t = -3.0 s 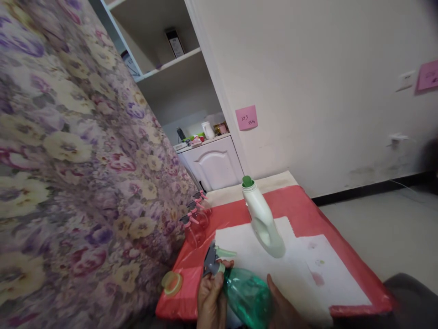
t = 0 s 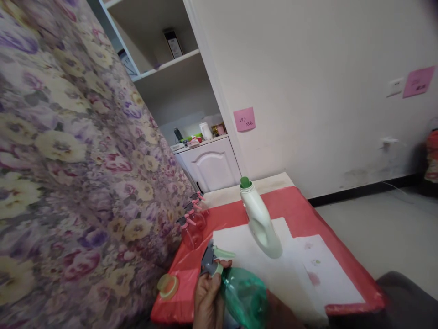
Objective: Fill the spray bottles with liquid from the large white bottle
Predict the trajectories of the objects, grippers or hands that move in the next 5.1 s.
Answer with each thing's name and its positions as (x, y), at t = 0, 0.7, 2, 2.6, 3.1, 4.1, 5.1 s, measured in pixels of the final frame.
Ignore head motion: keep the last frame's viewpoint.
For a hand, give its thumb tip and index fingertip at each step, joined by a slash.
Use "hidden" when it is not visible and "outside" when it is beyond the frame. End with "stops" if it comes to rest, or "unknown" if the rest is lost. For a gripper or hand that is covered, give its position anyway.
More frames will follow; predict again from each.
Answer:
green translucent spray bottle: (244, 297) (244, 293) (247, 295) (256, 304) (248, 290) (247, 292) (248, 296)
grey and green spray head: (209, 260) (209, 261) (212, 262) (222, 262) (213, 261) (215, 255) (216, 258)
left hand: (218, 273)/(221, 265) (218, 272)/(220, 264) (224, 272)/(221, 262) (232, 277)/(232, 265) (225, 269)/(224, 261) (221, 267)/(221, 253) (227, 269)/(227, 261)
right hand: (263, 281)/(237, 292) (264, 298)/(245, 290) (266, 288)/(247, 292) (264, 277)/(249, 324) (267, 286)/(250, 291) (261, 308)/(249, 288) (266, 303)/(246, 292)

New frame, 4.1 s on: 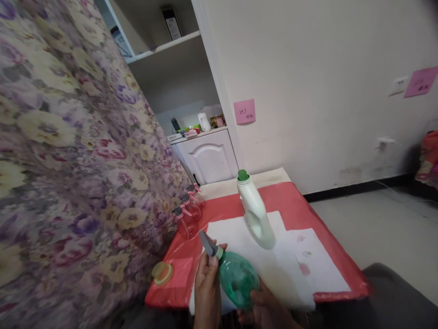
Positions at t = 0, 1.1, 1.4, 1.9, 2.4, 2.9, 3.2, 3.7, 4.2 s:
green translucent spray bottle: (239, 280) (240, 283) (240, 282) (241, 282) (228, 260) (233, 256) (233, 257) (231, 253) (239, 256)
grey and green spray head: (209, 245) (210, 247) (211, 246) (211, 248) (207, 240) (223, 234) (226, 234) (229, 233) (235, 234)
left hand: (214, 256)/(215, 243) (220, 259)/(221, 251) (219, 257)/(223, 248) (223, 258)/(222, 251) (219, 245)/(214, 239) (232, 246)/(226, 235) (220, 259)/(216, 247) (223, 266)/(225, 255) (223, 264)/(227, 254)
right hand: (253, 295)/(241, 276) (257, 290)/(238, 280) (260, 283)/(238, 284) (259, 284)/(240, 277) (252, 281)/(252, 260) (254, 297)/(251, 269) (256, 291)/(255, 269) (229, 263)/(235, 238) (236, 270)/(244, 239)

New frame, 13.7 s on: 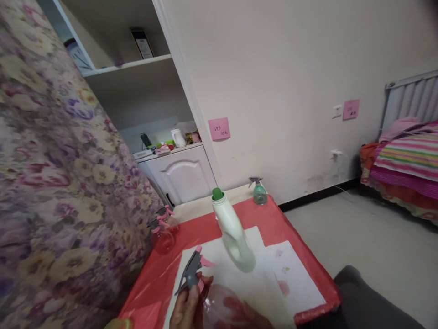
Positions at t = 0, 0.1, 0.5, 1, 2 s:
pink translucent spray bottle: hidden (224, 312) (225, 321) (238, 296) (236, 303)
grey and pink spray head: (192, 270) (192, 270) (165, 276) (130, 296) (145, 295)
left hand: (194, 287)/(197, 279) (195, 286)/(198, 279) (168, 289)/(170, 282) (139, 299)/(138, 299) (164, 304)/(161, 299)

